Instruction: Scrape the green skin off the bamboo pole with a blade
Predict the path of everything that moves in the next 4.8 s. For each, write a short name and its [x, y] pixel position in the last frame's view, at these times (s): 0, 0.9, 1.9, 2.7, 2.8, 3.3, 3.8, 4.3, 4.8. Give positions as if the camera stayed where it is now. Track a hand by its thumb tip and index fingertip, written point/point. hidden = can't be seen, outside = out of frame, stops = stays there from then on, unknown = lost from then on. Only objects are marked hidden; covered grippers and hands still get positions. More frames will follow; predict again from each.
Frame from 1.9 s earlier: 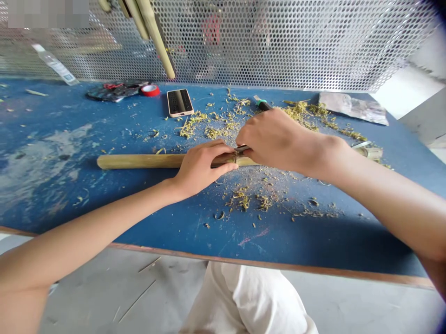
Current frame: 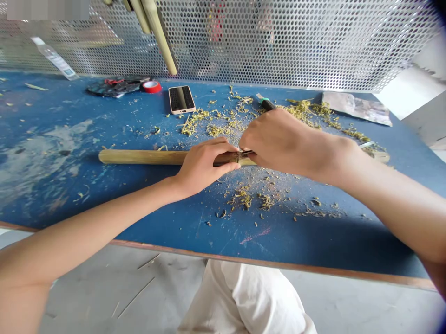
folded sandpaper sheet: [247, 154] [255, 154] [268, 146] [346, 147] [350, 145] [380, 124] [350, 146] [348, 154] [342, 154]
left hand: [241, 163]/[239, 157] [240, 163]/[239, 155] [240, 163]/[238, 154] [242, 161]/[240, 150] [241, 161]/[240, 150] [238, 160]/[243, 149] [238, 160]/[243, 149] [236, 159]/[239, 149] [236, 164]/[238, 154]
right hand: [258, 146]/[266, 154] [268, 149]/[279, 157] [250, 145]/[289, 147] [333, 145]/[330, 150] [333, 146]/[328, 150] [369, 132]/[343, 127] [338, 147]/[322, 150] [330, 152]/[317, 155] [341, 151]/[321, 154]

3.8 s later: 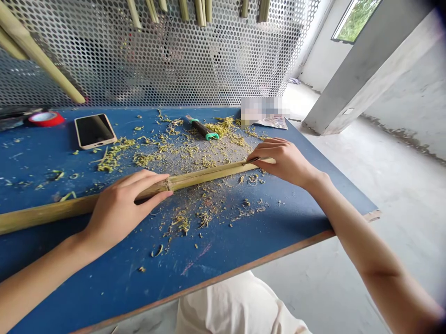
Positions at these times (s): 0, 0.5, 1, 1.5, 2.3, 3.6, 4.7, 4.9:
long bamboo pole: [171, 184] [171, 186] [172, 189] [172, 187] [172, 190] outside hidden hidden
folded sandpaper sheet: [255, 160] [255, 166] [250, 167] [254, 168] [251, 173] [260, 205] stops
left hand: [171, 192]/[175, 180] [170, 192]/[172, 180] [171, 197]/[171, 185] [174, 195]/[176, 182] [178, 197]/[169, 191] [118, 116]/[84, 85] outside outside
right hand: [251, 160]/[244, 164] [248, 165]/[242, 168] [253, 163]/[244, 167] [253, 167]/[245, 170] [243, 168]/[245, 168] [213, 154]/[212, 112] [152, 141]/[181, 156] [153, 141]/[182, 155]

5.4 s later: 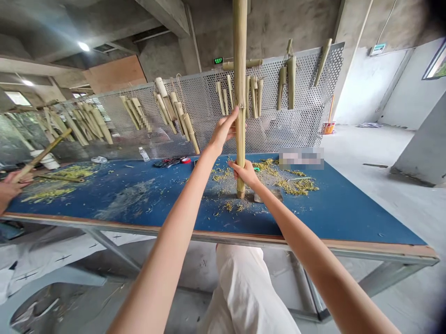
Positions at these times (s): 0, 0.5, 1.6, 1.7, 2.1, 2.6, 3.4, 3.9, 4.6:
long bamboo pole: [240, 96] [237, 98] [231, 99] [230, 97] [224, 98] [223, 98] [201, 126] [211, 164] [223, 175]
left hand: [247, 119]/[246, 117] [245, 135]/[247, 132] [240, 125]/[235, 116] [240, 130]/[235, 118] [235, 123]/[234, 123] [236, 137]/[230, 134] [208, 142]/[215, 143] [199, 152]/[211, 151] [224, 174]/[225, 169]
right hand: [227, 162]/[236, 170] [226, 163]/[236, 172] [226, 161]/[234, 171] [225, 162]/[233, 171] [224, 163]/[231, 175] [221, 172]/[230, 181] [241, 164]/[247, 166] [261, 163]/[260, 161] [258, 170]/[253, 168]

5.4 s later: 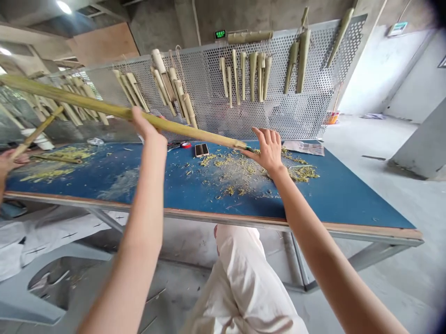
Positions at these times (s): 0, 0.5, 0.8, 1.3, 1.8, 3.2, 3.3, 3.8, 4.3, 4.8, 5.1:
long bamboo pole: [139, 117] [184, 158] [208, 170] [211, 174] [213, 175] [216, 181] [215, 181] [212, 178] [213, 179] [214, 178] [217, 179]
folded sandpaper sheet: hidden [282, 176] [284, 172] [285, 133] [285, 139] [282, 141] [280, 141] [257, 163] [257, 161] [250, 164] [249, 163]
left hand: [132, 111]/[143, 109] [212, 158]/[207, 157] [230, 168]/[224, 169] [232, 173]/[228, 168] [237, 176]/[227, 171] [236, 180]/[228, 179] [235, 179]/[229, 178] [232, 174]/[226, 174] [232, 176]/[227, 175] [233, 176]/[228, 175] [241, 174]/[233, 175]
right hand: [245, 146]/[252, 129] [268, 163]/[280, 162] [278, 168]/[282, 168] [285, 135]/[283, 133] [289, 139]/[285, 137] [286, 143]/[282, 139] [284, 143]/[280, 139] [253, 165]/[253, 163] [253, 167]/[253, 156] [248, 169]/[245, 161] [245, 167]/[243, 160]

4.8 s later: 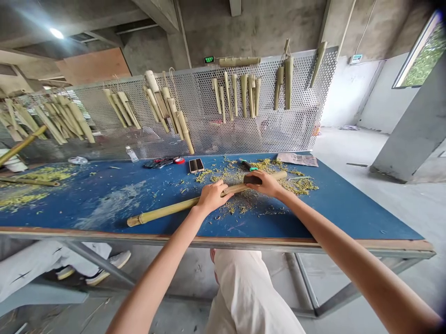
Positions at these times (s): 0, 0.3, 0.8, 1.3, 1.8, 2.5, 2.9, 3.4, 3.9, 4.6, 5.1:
long bamboo pole: [213, 196] [216, 196] [216, 196] [218, 195] [219, 191] [236, 183] [233, 182] [229, 183] [229, 191] stops
folded sandpaper sheet: [252, 180] [251, 180] [253, 179] [248, 183] [249, 182] [261, 172] [273, 163] [268, 164] [265, 169] [267, 167] [270, 165]
left hand: [233, 193]/[227, 192] [241, 190]/[233, 191] [242, 181]/[242, 184] [241, 184]/[238, 188] [231, 191]/[225, 188] [225, 188]/[225, 184] [224, 186]/[223, 183] [231, 186]/[223, 185] [246, 191]/[229, 191] [250, 190]/[232, 192] [248, 189]/[234, 191]
right hand: [247, 184]/[244, 176] [245, 183]/[242, 175] [255, 166]/[253, 171] [245, 182]/[243, 183] [243, 188]/[246, 181] [253, 181]/[258, 176] [269, 159]/[272, 159] [264, 164]/[267, 161] [260, 172]/[262, 176] [259, 174]/[262, 172] [260, 174]/[262, 177]

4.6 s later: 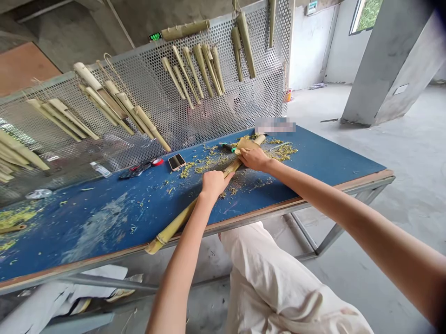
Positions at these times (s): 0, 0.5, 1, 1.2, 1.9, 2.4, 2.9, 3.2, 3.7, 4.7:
folded sandpaper sheet: [245, 146] [248, 142] [241, 148] [249, 142] [247, 141] [248, 141] [249, 140] [237, 151] [235, 150] [245, 147]
right hand: [240, 154]/[242, 151] [240, 154]/[244, 156] [240, 156]/[242, 158] [241, 153]/[244, 155] [242, 150]/[245, 152] [244, 149]/[247, 151] [246, 150]/[246, 152] [234, 161]/[236, 162] [234, 163]/[234, 164] [239, 156]/[245, 158]

